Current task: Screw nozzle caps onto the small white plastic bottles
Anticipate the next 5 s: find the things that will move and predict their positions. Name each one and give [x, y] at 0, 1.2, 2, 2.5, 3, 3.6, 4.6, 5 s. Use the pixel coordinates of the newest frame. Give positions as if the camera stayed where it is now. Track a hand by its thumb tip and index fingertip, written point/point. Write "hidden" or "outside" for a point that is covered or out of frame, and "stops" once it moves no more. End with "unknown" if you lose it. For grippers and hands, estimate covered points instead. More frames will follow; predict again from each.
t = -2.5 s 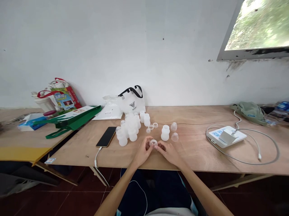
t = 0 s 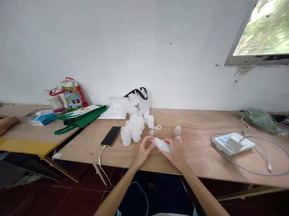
white screw collar with nozzle: [154, 142] [157, 139] [155, 143] [154, 145] [154, 141] [154, 143] [173, 130] [161, 137]
small white plastic bottle: [163, 146] [165, 145] [163, 148] [162, 149] [162, 146] [162, 148] [178, 137] [168, 143]
clear dome cap: [178, 140] [178, 140] [178, 140] [178, 140] [178, 140] [178, 140] [163, 144] [157, 145]
left hand: [155, 143]/[154, 140] [158, 142]/[157, 133] [158, 152]/[158, 136] [156, 151]/[156, 137] [159, 146]/[155, 134] [159, 148]/[158, 141] [150, 137]/[152, 134] [160, 152]/[159, 142]
right hand: [160, 149]/[162, 143] [162, 147]/[164, 139] [160, 150]/[160, 142] [159, 152]/[160, 143] [160, 150]/[159, 141] [159, 152]/[159, 143] [176, 137]/[177, 132] [166, 145]/[165, 138]

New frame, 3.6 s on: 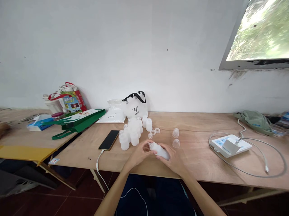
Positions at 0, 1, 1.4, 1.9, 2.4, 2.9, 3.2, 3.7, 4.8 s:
white screw collar with nozzle: [152, 146] [171, 133] [159, 140] [157, 142] [154, 145] [155, 146] [156, 143] [156, 147] [135, 133]
small white plastic bottle: [161, 152] [176, 140] [166, 146] [164, 148] [165, 151] [166, 152] [167, 150] [165, 152] [144, 141]
clear dome cap: [176, 143] [161, 147] [155, 148] [152, 147] [149, 142] [150, 143] [150, 142] [151, 144] [131, 129]
left hand: [157, 152]/[156, 144] [148, 141]/[150, 137] [159, 155]/[158, 145] [156, 147]/[155, 143] [150, 140]/[148, 138] [153, 144]/[149, 142] [152, 142]/[148, 139] [155, 144]/[150, 144] [139, 138]/[131, 129]
right hand: [158, 156]/[157, 146] [174, 140]/[175, 135] [164, 148]/[163, 141] [162, 150]/[161, 142] [164, 153]/[163, 142] [162, 155]/[162, 143] [163, 153]/[162, 143] [165, 153]/[160, 144] [168, 145]/[162, 140]

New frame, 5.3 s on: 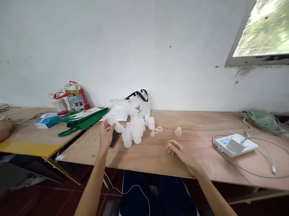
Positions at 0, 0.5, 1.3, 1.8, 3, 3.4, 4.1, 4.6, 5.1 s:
black smartphone: [114, 139] [114, 139] [109, 135] [104, 138] stops
white screw collar ring: [155, 130] [155, 130] [155, 130] [155, 130] [155, 130] [155, 130] hidden hidden [163, 150]
white screw collar ring: [160, 129] [160, 129] [160, 129] [160, 129] [160, 129] [160, 129] [160, 128] [161, 135] [164, 143]
right hand: [170, 143]/[166, 145] [168, 146]/[167, 148] [169, 146]/[166, 146] [168, 149]/[164, 144] [165, 152]/[163, 143] [165, 152]/[163, 143] [165, 151]/[164, 143] [165, 151]/[164, 144] [171, 146]/[168, 146]

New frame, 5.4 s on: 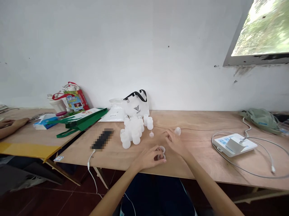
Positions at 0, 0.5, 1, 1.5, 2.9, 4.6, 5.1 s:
white screw collar ring: [161, 156] [161, 157] [160, 157] [160, 157] [162, 148] stops
white screw collar ring: [162, 149] [162, 150] [162, 150] [161, 149] [160, 142] stops
pair of white plastic bottles: [149, 122] [148, 121] [149, 123] [165, 132] [171, 141] stops
clear dome cap: [178, 130] [178, 130] [178, 130] hidden [178, 131] [187, 144] [186, 146]
clear dome cap: [177, 133] hidden hidden hidden [177, 133] [179, 140] [179, 140]
clear silicone nozzle: [152, 134] [152, 134] [152, 134] [152, 134] [152, 134] [152, 140] [151, 140]
left hand: [166, 162]/[161, 161] [165, 162]/[160, 161] [165, 161]/[160, 160] [165, 162]/[162, 160] [152, 140]/[154, 136] [147, 144]/[153, 141] [148, 140]/[152, 137]
right hand: [167, 137]/[162, 135] [152, 123]/[149, 120] [148, 125]/[148, 122] [172, 133]/[168, 136] [186, 136]/[179, 129] [185, 145]/[187, 142] unknown

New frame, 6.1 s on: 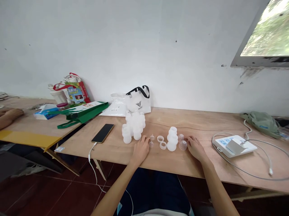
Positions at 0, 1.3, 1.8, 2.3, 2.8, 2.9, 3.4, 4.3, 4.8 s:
white screw collar ring: [163, 145] [163, 145] [163, 145] [163, 146] [155, 151] [155, 150] [156, 144] stops
clear silicone nozzle: [151, 145] [151, 145] [152, 143] [152, 144] [151, 137] [151, 137] [154, 142] stops
left hand: [147, 143]/[150, 140] [147, 143]/[150, 141] [149, 144]/[155, 141] [154, 147]/[159, 145] [151, 138]/[153, 136] [151, 137]/[151, 136] [157, 141]/[158, 141] [156, 141]/[155, 146] [157, 140]/[155, 144]
right hand: [188, 142]/[183, 140] [186, 143]/[183, 141] [191, 138]/[187, 134] [163, 154]/[161, 147] [157, 153]/[157, 153] [155, 152]/[155, 154] [159, 142]/[156, 140] [157, 144]/[155, 138] [157, 145]/[155, 137]

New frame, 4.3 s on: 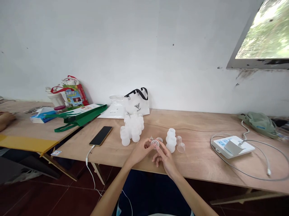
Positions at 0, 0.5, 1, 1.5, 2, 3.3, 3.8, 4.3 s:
left hand: [155, 143]/[153, 148] [156, 142]/[154, 146] [155, 141]/[155, 144] [157, 145]/[156, 141] [156, 143]/[157, 145] [155, 143]/[157, 145] [155, 143]/[154, 146] [153, 145]/[156, 144]
right hand: [156, 146]/[154, 140] [156, 147]/[154, 139] [156, 146]/[156, 139] [156, 147]/[155, 144] [156, 146]/[156, 146] [155, 147]/[155, 147] stops

